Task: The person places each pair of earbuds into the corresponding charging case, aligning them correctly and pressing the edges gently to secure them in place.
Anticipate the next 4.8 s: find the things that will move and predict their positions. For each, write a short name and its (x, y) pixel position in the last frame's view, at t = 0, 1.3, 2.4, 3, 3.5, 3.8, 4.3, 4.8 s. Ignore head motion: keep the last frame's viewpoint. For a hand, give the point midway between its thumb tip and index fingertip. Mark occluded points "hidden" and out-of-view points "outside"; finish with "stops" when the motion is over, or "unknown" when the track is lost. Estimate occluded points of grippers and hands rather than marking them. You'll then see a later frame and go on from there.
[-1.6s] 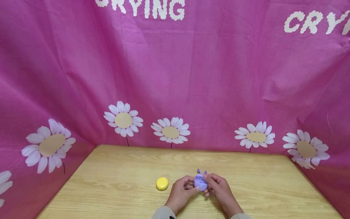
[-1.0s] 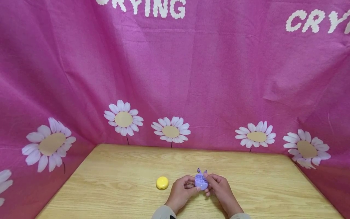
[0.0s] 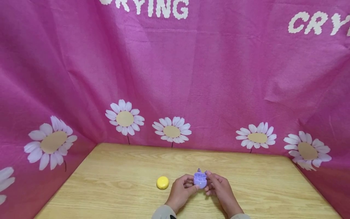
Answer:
right hand: (206, 173) (208, 166) (207, 168) (207, 169) (210, 167) (210, 165) (208, 163) (205, 166)

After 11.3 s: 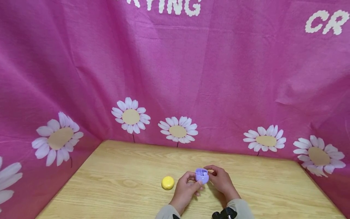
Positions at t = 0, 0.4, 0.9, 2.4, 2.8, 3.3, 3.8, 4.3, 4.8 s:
purple earbud: hidden hidden hidden (209, 173) (210, 172) (211, 172) (213, 167) (211, 165) (210, 164)
right hand: (206, 168) (206, 170) (207, 170) (209, 171) (210, 170) (212, 168) (212, 163) (211, 162) (209, 162)

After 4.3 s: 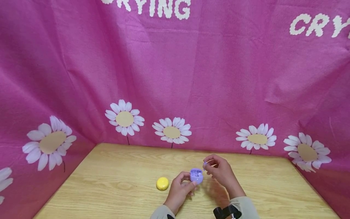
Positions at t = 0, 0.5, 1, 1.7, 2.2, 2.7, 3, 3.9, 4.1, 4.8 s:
purple earbud: (205, 164) (203, 163) (200, 166) (198, 170) (197, 170) (196, 172) (196, 172) (195, 174) stops
right hand: (205, 161) (203, 161) (201, 164) (199, 168) (198, 168) (197, 169) stops

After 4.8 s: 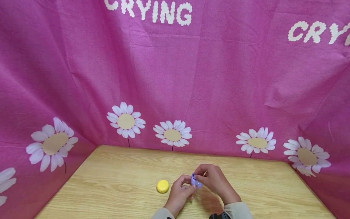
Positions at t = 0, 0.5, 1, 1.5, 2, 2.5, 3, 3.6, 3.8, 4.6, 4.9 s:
right hand: (197, 173) (197, 172) (199, 167) (204, 162) (210, 171) (202, 178) (203, 177) (204, 177) (205, 177) (205, 179) (204, 181)

